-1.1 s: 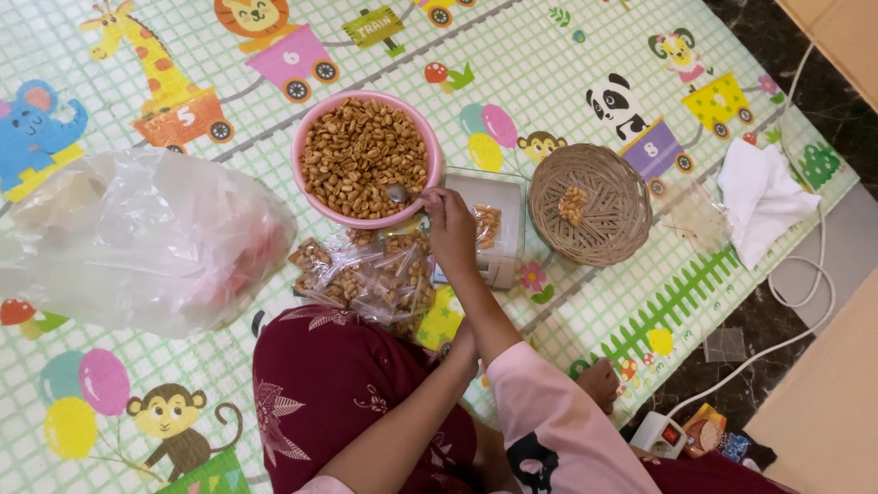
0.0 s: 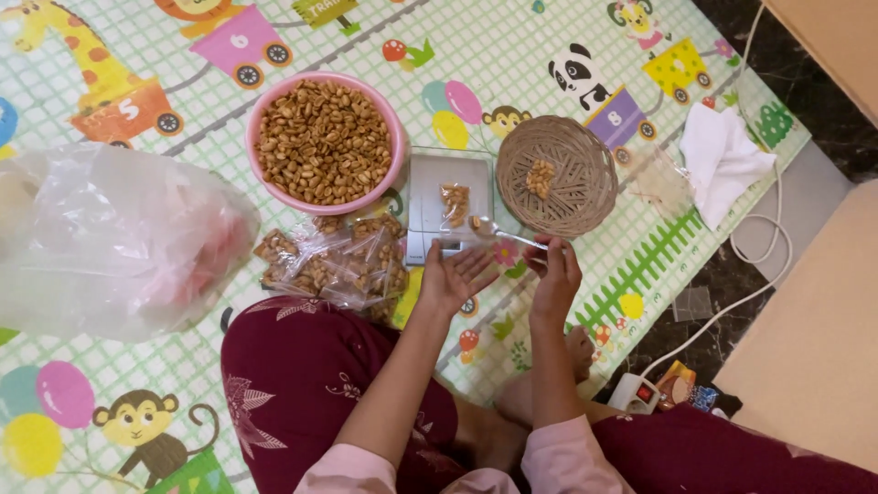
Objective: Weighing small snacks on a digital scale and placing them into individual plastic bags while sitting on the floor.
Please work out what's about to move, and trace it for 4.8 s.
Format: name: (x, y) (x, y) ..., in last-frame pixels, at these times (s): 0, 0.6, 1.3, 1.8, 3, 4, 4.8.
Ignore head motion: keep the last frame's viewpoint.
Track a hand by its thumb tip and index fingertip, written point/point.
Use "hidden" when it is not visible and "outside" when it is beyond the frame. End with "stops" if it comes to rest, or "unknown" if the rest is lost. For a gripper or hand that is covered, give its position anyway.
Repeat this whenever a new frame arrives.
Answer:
metal spoon: (509, 235) (506, 259) (519, 258) (506, 252) (359, 193) (342, 191) (342, 191)
small clear bag of peanuts: (454, 204) (454, 204) (454, 204) (454, 204) (454, 204) (513, 274) (495, 268)
left hand: (433, 238)/(470, 247) (438, 231)/(476, 236) (472, 276)/(503, 287) (493, 326)/(500, 337) (483, 303)/(487, 310) (462, 276)/(481, 263) (502, 283)/(496, 265)
right hand: (556, 237)/(538, 237) (549, 258)/(532, 259) (564, 247)/(546, 259) (553, 244)/(536, 253) (380, 224)/(379, 208) (540, 265)/(542, 248) (508, 268)/(509, 256)

